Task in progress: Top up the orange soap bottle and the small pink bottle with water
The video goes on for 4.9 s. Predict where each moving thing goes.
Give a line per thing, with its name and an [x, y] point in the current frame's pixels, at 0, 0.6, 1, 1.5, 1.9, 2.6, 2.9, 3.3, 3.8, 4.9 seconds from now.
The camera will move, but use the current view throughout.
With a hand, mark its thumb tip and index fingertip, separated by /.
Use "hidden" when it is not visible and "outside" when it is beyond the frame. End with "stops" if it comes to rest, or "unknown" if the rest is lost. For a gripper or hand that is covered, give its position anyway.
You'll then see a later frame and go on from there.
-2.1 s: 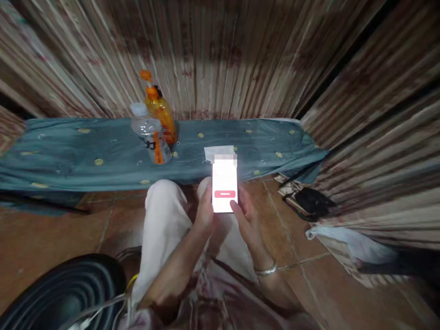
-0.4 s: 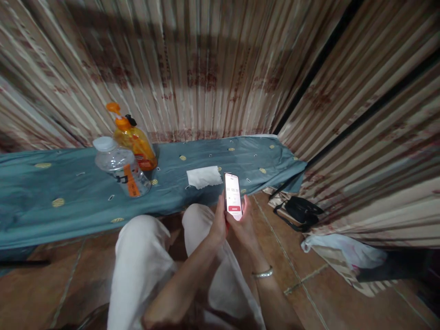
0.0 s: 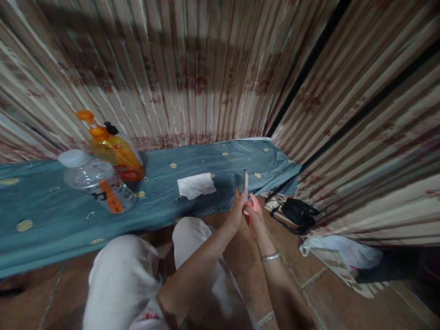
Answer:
smartphone: [246, 186] [266, 167] [267, 164] [268, 162] [267, 162] stops
white bottle cap: [73, 158] [73, 158] [73, 158] [73, 158] [73, 158] [73, 158] [78, 163] [64, 162] stops
left hand: [246, 190]/[245, 187] [216, 191]/[217, 186] [187, 199]/[191, 192] [183, 204]/[185, 195] [181, 207]/[181, 198] [112, 218]/[110, 209] [120, 189]/[63, 181] [125, 185]/[81, 173] stops
right hand: [243, 202]/[247, 192] [259, 172]/[273, 167] [260, 170]/[276, 164] [262, 170]/[277, 162] [258, 166]/[269, 158] [146, 181]/[142, 176] [106, 175]/[105, 164] [56, 168]/[95, 163] [64, 171]/[96, 161] [72, 170]/[83, 161]

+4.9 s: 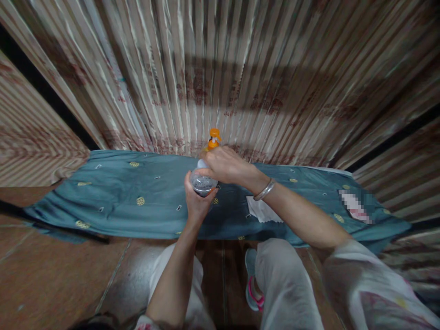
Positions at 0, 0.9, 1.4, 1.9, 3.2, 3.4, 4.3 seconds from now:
white bottle cap: [203, 163] [227, 200] [219, 209] [204, 219] [186, 206] [189, 208] [197, 202]
orange soap bottle: [208, 151] [208, 151] [208, 151] [208, 151] [219, 165] [231, 171] [235, 183]
orange pump dispenser top: [214, 139] [214, 139] [214, 139] [214, 139] [229, 137] [241, 140] [248, 162]
left hand: [216, 188]/[189, 171] [216, 188]/[189, 170] [197, 200]/[173, 186] [203, 220]/[205, 214] [184, 210]/[183, 202] [196, 215]/[196, 211] [244, 198]/[219, 170]
right hand: [199, 170]/[202, 163] [221, 199]/[225, 197] [217, 208]/[221, 204] [198, 221]/[203, 210] [218, 146]/[223, 144] [229, 150]/[234, 147] [232, 170]/[240, 163]

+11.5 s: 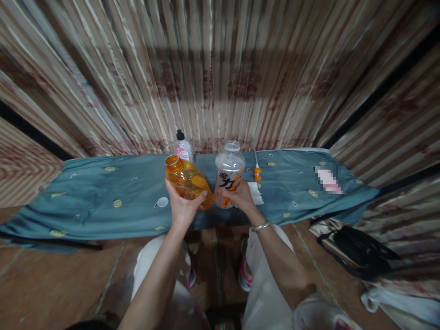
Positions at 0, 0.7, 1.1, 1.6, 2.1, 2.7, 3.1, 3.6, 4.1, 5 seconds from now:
large clear water bottle: [229, 174] [261, 168] [268, 172] [274, 173] [274, 175] [226, 177] [197, 184] [189, 183] [201, 185] [196, 186]
orange soap bottle: [189, 182] [226, 171] [235, 169] [235, 170] [236, 173] [236, 173] [236, 173] [235, 172] [241, 171] [236, 172]
left hand: [206, 191]/[173, 172] [240, 184]/[212, 157] [245, 186]/[225, 163] [248, 188]/[220, 161] [242, 188]/[214, 161] [199, 199]/[215, 196] [180, 199]/[193, 193] [168, 196]/[174, 194] [176, 197]/[178, 197] [172, 197]/[173, 194]
right hand: [217, 190]/[224, 181] [246, 184]/[258, 176] [260, 190]/[270, 179] [261, 195]/[273, 184] [257, 197]/[268, 187] [208, 204]/[217, 187] [225, 190]/[245, 165] [226, 178]/[237, 166] [230, 180]/[243, 165] [230, 183]/[240, 165]

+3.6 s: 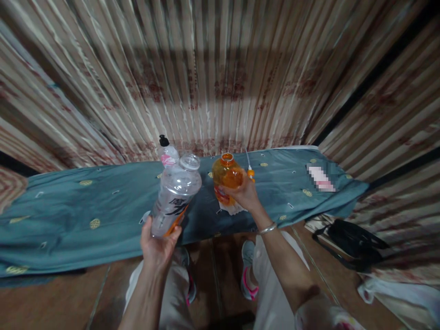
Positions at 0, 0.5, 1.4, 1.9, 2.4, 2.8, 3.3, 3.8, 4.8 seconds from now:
large clear water bottle: [176, 196] [189, 198] [181, 199] [180, 199] [178, 193] [177, 191] [177, 192] [171, 195] [166, 196]
left hand: [152, 212]/[160, 208] [162, 213]/[165, 212] [156, 215]/[158, 209] [155, 213]/[155, 210] [155, 207]/[150, 206] [154, 203]/[152, 198] [153, 213]/[150, 205] [147, 213]/[144, 208] [142, 213]/[139, 210]
right hand: [217, 186]/[229, 171] [222, 188]/[235, 170] [223, 190]/[232, 170] stops

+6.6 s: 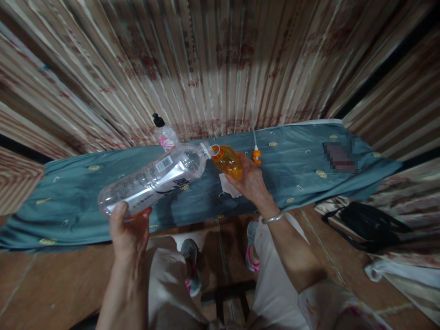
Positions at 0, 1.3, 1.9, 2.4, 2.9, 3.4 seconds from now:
left hand: [128, 199]/[132, 195] [130, 197]/[130, 185] [130, 197]/[130, 183] [130, 197]/[126, 183] stops

